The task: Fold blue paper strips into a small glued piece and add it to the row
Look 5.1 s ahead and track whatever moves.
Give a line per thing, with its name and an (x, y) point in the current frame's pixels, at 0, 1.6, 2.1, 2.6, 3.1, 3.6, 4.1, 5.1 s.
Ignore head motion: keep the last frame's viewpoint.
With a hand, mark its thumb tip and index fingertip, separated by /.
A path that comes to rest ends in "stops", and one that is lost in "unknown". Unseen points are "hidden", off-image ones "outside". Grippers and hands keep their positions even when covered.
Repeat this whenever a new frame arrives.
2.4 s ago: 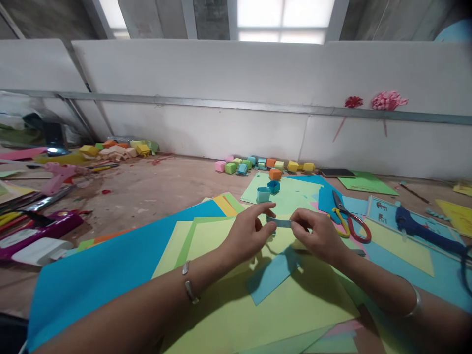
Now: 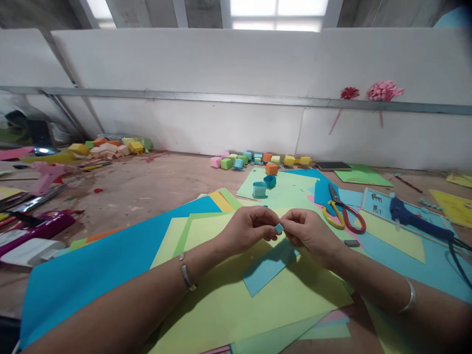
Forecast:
blue hot glue gun: (414, 219) hidden (378, 174) (319, 229) (316, 242) (322, 240) stops
small light blue paper strip: (279, 228) (261, 204) (267, 209) (270, 217) (272, 221) (271, 220) (273, 221) (276, 218)
slim metal utility knife: (328, 242) (325, 228) stops
left hand: (277, 231)/(279, 225) (260, 213)/(263, 200) (267, 217)/(269, 205) (269, 226)/(272, 213) (274, 232)/(276, 216) (270, 229)/(274, 216) (269, 229)/(276, 218) (272, 232)/(274, 207)

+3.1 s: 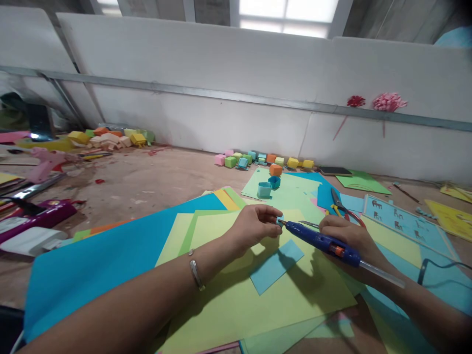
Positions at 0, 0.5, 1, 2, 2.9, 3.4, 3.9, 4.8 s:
blue hot glue gun: (326, 244) (330, 243) (327, 246) (328, 245) (341, 230) (369, 230) (398, 230) (398, 230)
small light blue paper strip: (280, 221) (278, 220) (280, 221) (282, 219) (282, 218) (276, 211) (272, 209) (275, 220)
dark teal paper box: (274, 182) (274, 182) (274, 182) (274, 182) (274, 182) (274, 182) (273, 181) (278, 217)
left hand: (281, 232)/(283, 217) (276, 229)/(281, 217) (276, 230)/(283, 219) (278, 232)/(280, 208) (278, 230)/(279, 208) (276, 220)/(272, 213) (270, 218)/(270, 207) (272, 224)/(276, 209)
right hand: (318, 240)/(328, 252) (323, 243)/(334, 253) (322, 244)/(333, 256) (323, 244)/(332, 255) (335, 229)/(341, 237) unknown

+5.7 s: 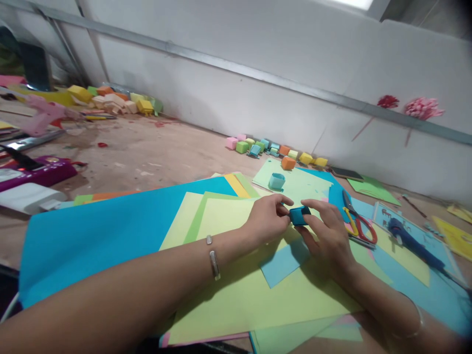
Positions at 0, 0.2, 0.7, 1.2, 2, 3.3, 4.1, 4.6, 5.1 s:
blue hot glue gun: (412, 243) (412, 243) (412, 243) (412, 243) (412, 243) (412, 243) (403, 237) (399, 235) (422, 204)
small light blue paper strip: hidden hidden hidden (296, 225) (280, 232) (280, 237) (277, 212) stops
dark teal paper box: (299, 215) (300, 217) (305, 215) (311, 218) (289, 228) (296, 235) (293, 211) stops
teal zigzag paper strip: (300, 212) (300, 212) (300, 212) (300, 212) (300, 212) (300, 212) (300, 212) (291, 175) hidden
left hand: (288, 219)/(293, 205) (288, 220)/(294, 205) (290, 223)/(294, 203) (290, 222)/(293, 200) (269, 208)/(284, 198) (281, 193)/(275, 203) (273, 217)/(293, 215) (267, 173)/(268, 174) (307, 172)/(303, 179)
right hand: (300, 220)/(299, 222) (298, 219)/(297, 220) (302, 220)/(299, 222) (307, 222)/(298, 225) (299, 236)/(289, 226) (290, 232)/(283, 220) (375, 190)/(360, 184) (398, 226)/(401, 222) (414, 207)/(417, 205)

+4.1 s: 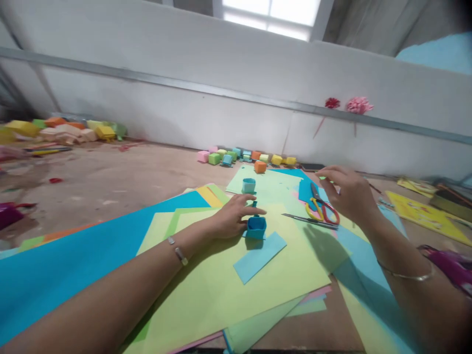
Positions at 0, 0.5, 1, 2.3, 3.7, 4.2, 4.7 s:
blue hot glue gun: (361, 214) (360, 213) (366, 183) (308, 211) hidden (373, 213) (373, 213)
teal zigzag paper strip: (254, 205) (232, 181) (245, 181) (257, 207) (257, 209) (258, 203) (258, 200)
left hand: (247, 220)/(264, 214) (232, 180)/(234, 181) (250, 175)/(252, 182) (256, 208)/(260, 213) (261, 205)/(254, 203) (266, 199)/(253, 202) (240, 191)/(231, 200)
right hand: (322, 179)/(312, 176) (358, 206)/(360, 201) (361, 187)/(364, 185) (297, 211)/(310, 221) unknown

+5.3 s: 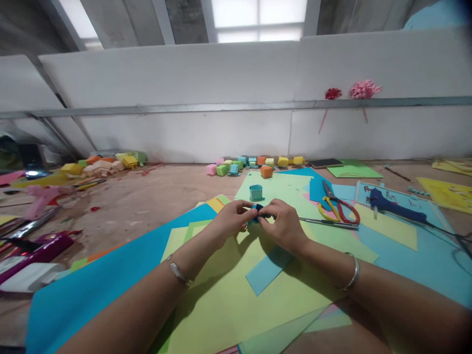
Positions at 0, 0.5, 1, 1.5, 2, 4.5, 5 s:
blue hot glue gun: (394, 207) (394, 207) (394, 207) (394, 207) (394, 207) (394, 207) (379, 201)
dark teal paper box: (255, 213) (259, 218) (262, 216) (264, 217) (265, 217) (249, 217) (245, 214)
left hand: (264, 210)/(260, 209) (261, 218)/(259, 210) (261, 222)/(258, 205) (259, 224)/(255, 209) (262, 221)/(255, 210) (248, 221)/(258, 205) (249, 217)/(255, 216)
right hand: (262, 216)/(255, 217) (260, 217)/(262, 223) (262, 216)/(264, 221) (268, 215)/(266, 224) (268, 215)/(269, 224) unknown

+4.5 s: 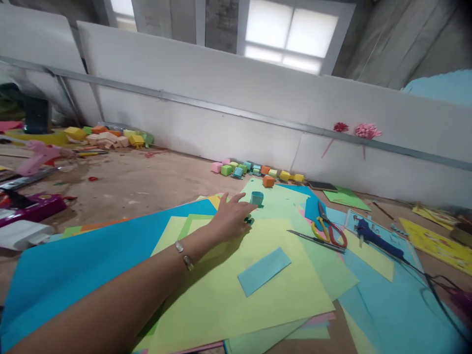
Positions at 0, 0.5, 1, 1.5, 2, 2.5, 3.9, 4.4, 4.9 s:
blue hot glue gun: (378, 240) (367, 231) (337, 230) (293, 228) (292, 231) (291, 232) hidden (377, 235) (377, 235)
small light blue paper strip: hidden hidden hidden hidden hidden hidden hidden (248, 238) (270, 228)
dark teal paper box: (249, 220) (246, 216) (243, 212) (242, 212) (246, 216) (247, 217) (242, 211) (247, 226) (254, 220)
teal zigzag paper strip: hidden hidden (249, 211) (250, 212) (254, 218) (255, 220) (252, 214) (254, 206) (259, 201)
left hand: (246, 223)/(258, 211) (248, 220)/(254, 220) (250, 216)/(255, 212) (249, 219)/(254, 209) (255, 226)/(258, 215) (256, 227)/(259, 218) (254, 218)/(249, 213) (263, 209)/(250, 205) (266, 208)/(259, 205)

